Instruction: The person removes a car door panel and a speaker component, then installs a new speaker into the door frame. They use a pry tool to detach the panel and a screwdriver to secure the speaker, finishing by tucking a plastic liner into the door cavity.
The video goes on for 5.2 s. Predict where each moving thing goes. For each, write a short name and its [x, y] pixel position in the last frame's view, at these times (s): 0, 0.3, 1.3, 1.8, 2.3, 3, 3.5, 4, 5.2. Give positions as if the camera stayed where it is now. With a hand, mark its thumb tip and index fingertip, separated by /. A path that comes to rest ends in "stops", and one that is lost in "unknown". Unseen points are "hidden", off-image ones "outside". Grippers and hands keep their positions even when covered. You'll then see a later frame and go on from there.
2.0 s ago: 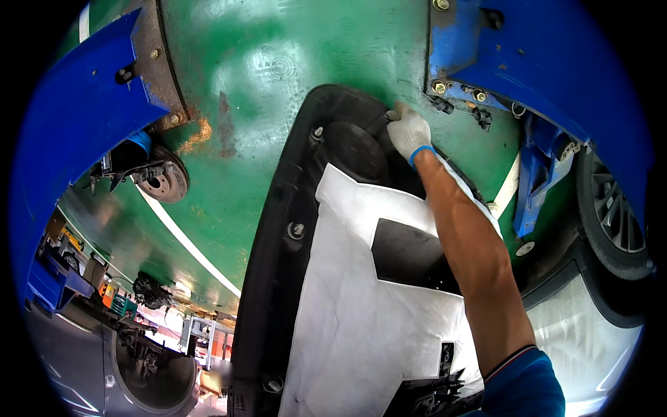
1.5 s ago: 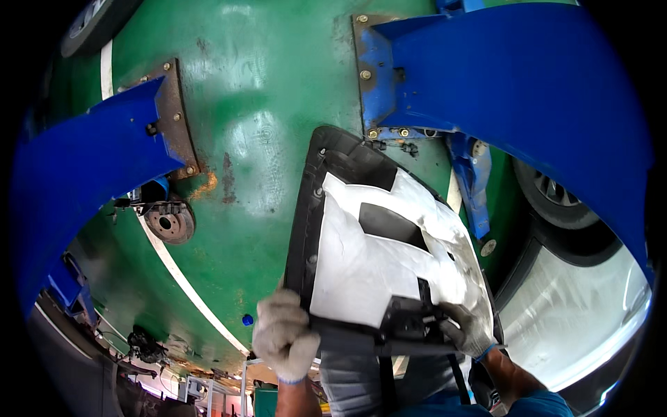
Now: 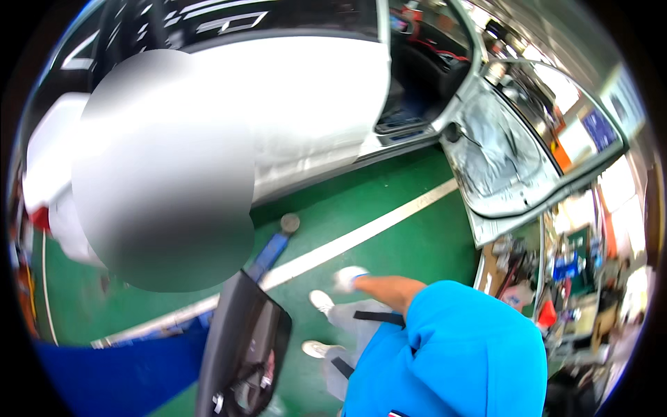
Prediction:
translucent plastic door liner: [494, 144] [494, 144] [494, 144] [494, 144] [494, 144] [506, 153] stops
left hand: [299, 394]/[304, 394] [252, 367]/[257, 371] [440, 138]/[436, 140] [490, 107]/[492, 103] [502, 108]/[504, 105] [502, 109]/[505, 107] stops
right hand: [337, 291]/[340, 285] [437, 268]/[439, 268] [543, 180]/[551, 177] [549, 176]/[555, 175] [527, 127]/[529, 122] [512, 118]/[514, 115] [512, 119]/[512, 117] stops

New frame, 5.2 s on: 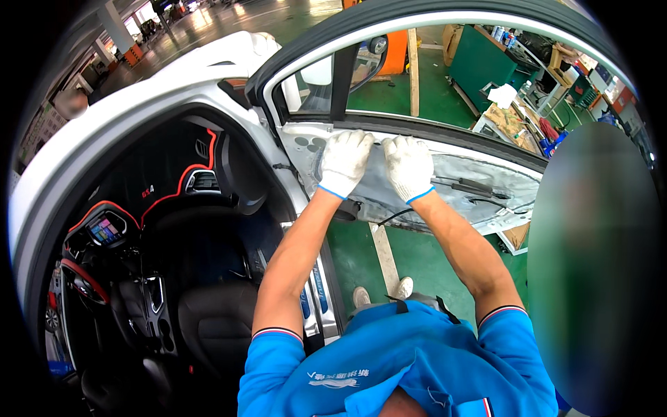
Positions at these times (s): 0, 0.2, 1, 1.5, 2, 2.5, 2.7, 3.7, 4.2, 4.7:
translucent plastic door liner: [432, 185] [435, 187] [421, 191] [418, 190] [411, 191] [414, 192] [421, 192] [413, 188] [428, 195] [426, 184]
left hand: [365, 149]/[371, 139] [367, 148]/[372, 141] [368, 156]/[374, 150] [373, 163]/[378, 156] [372, 174]/[376, 163] [379, 167]/[382, 151] [393, 164]/[393, 159] [386, 183]/[391, 176] [436, 207]/[445, 170] [471, 191]/[466, 184]
right hand: [389, 154]/[390, 152] [387, 153]/[388, 152] [430, 157]/[424, 148] [419, 162]/[414, 151] [416, 163]/[410, 153] [423, 163]/[418, 153] [432, 166]/[425, 155] [450, 181]/[444, 164] [453, 206]/[451, 195] [516, 195]/[516, 182]

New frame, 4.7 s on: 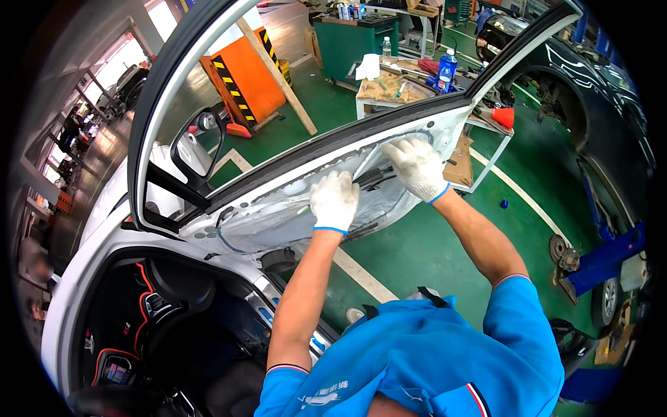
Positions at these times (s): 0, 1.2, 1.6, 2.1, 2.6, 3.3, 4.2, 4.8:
translucent plastic door liner: [328, 198] [365, 193] [367, 199] [367, 199] [367, 197] [368, 196] [361, 212] [357, 219]
left hand: [354, 186]/[346, 183] [346, 201]/[346, 197] [348, 202]/[347, 199] [345, 206]/[345, 201] [344, 206]/[343, 201] [342, 202]/[342, 198] [346, 240]/[347, 239] [352, 249]/[351, 248]
right hand: [397, 160]/[387, 149] [420, 139]/[419, 138] [434, 149]/[428, 140] [437, 135]/[436, 126] [426, 138]/[426, 135] [436, 143]/[435, 127] [428, 220]/[427, 218] [435, 234]/[441, 220]

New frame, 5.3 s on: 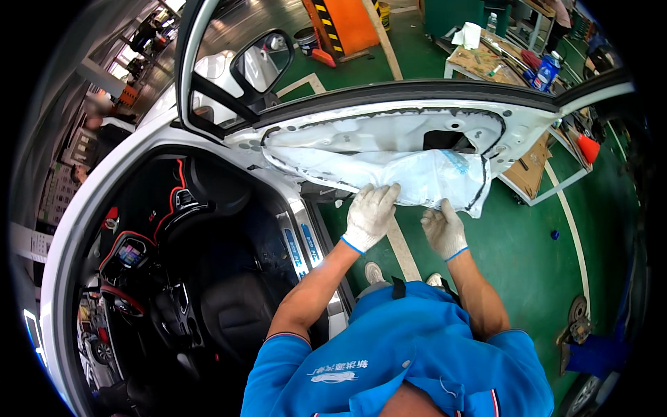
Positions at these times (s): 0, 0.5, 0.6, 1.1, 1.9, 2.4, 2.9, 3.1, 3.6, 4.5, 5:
translucent plastic door liner: [391, 177] [383, 168] [384, 166] [388, 167] [386, 195] [371, 191] [381, 197] [397, 194] [397, 206] [355, 172] [355, 172]
left hand: [387, 205]/[396, 189] [325, 169]/[325, 141] [330, 151]/[334, 134] [329, 157]/[335, 152] [344, 221]/[346, 221] [354, 218]/[353, 217] [350, 224]/[351, 217] [350, 223]/[352, 218] [342, 227]/[345, 220] [333, 265]/[305, 256] [303, 314]/[293, 316]
right hand: [446, 200]/[434, 200] [463, 165]/[455, 168] [467, 142]/[457, 146] [458, 152]/[455, 156] [435, 233]/[434, 240] [440, 227]/[431, 231] [474, 194]/[476, 186] [462, 203]/[456, 193] [464, 224]/[464, 224] [460, 270]/[457, 272] [416, 271]/[415, 273]

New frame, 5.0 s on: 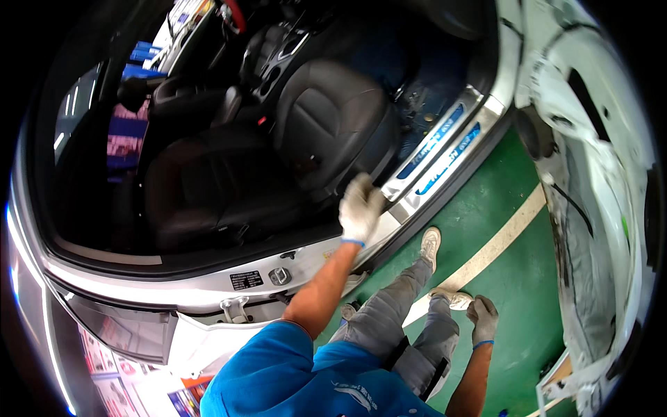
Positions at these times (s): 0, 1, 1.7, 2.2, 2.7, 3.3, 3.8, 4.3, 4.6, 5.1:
dark window switch panel: hidden [306, 148] [506, 185] [503, 193] [507, 193] [518, 205] [532, 205] [515, 200] [513, 196] [519, 196]
black cable with white connector: [550, 183] [548, 174] [537, 201] [539, 194] [539, 195] [544, 193] [557, 182] [543, 194] [544, 193] [551, 193]
left hand: [376, 192]/[367, 179] [297, 134]/[308, 133] [512, 203]/[503, 173] [519, 230]/[503, 179] [527, 225]/[503, 177] [513, 181]/[513, 176] [529, 199]/[528, 174] [513, 193]/[522, 206] [513, 186]/[520, 203] [512, 180]/[519, 195]
right hand: [479, 300]/[476, 297] [563, 189]/[550, 176] [539, 211]/[539, 201] [537, 210]/[540, 197] [537, 204]/[537, 196] [543, 202]/[538, 194] [536, 244]/[541, 230] [522, 235]/[526, 222] [517, 233]/[523, 220] [522, 241]/[539, 225]

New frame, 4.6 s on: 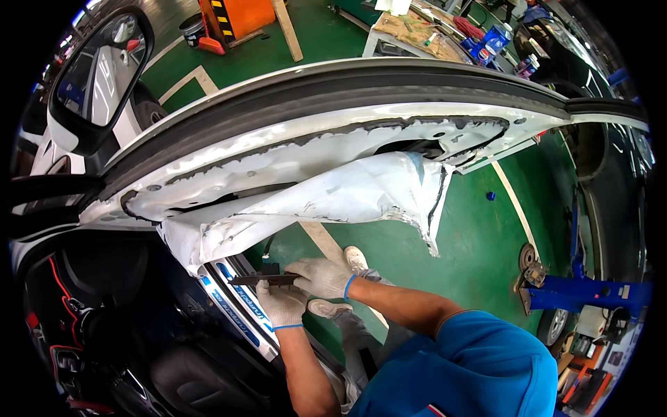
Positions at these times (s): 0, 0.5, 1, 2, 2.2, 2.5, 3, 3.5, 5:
translucent plastic door liner: [328, 200] [328, 200] [328, 200] [318, 228] [311, 234] [315, 234] [318, 241] [315, 243] [313, 236]
left hand: [261, 278]/[277, 267] [256, 277]/[270, 267] [253, 272]/[269, 269] [238, 268]/[264, 253] [241, 273]/[263, 260] [247, 273]/[263, 257] [247, 276]/[254, 261] [263, 279]/[256, 270] [245, 269]/[255, 260]
right hand: [299, 281]/[289, 269] [300, 290]/[289, 269] [409, 309]/[403, 268] [352, 264]/[350, 261] [365, 265]/[364, 260] [366, 267]/[365, 263] [370, 268]/[368, 266] [369, 269]/[368, 267] [367, 258]/[366, 264]

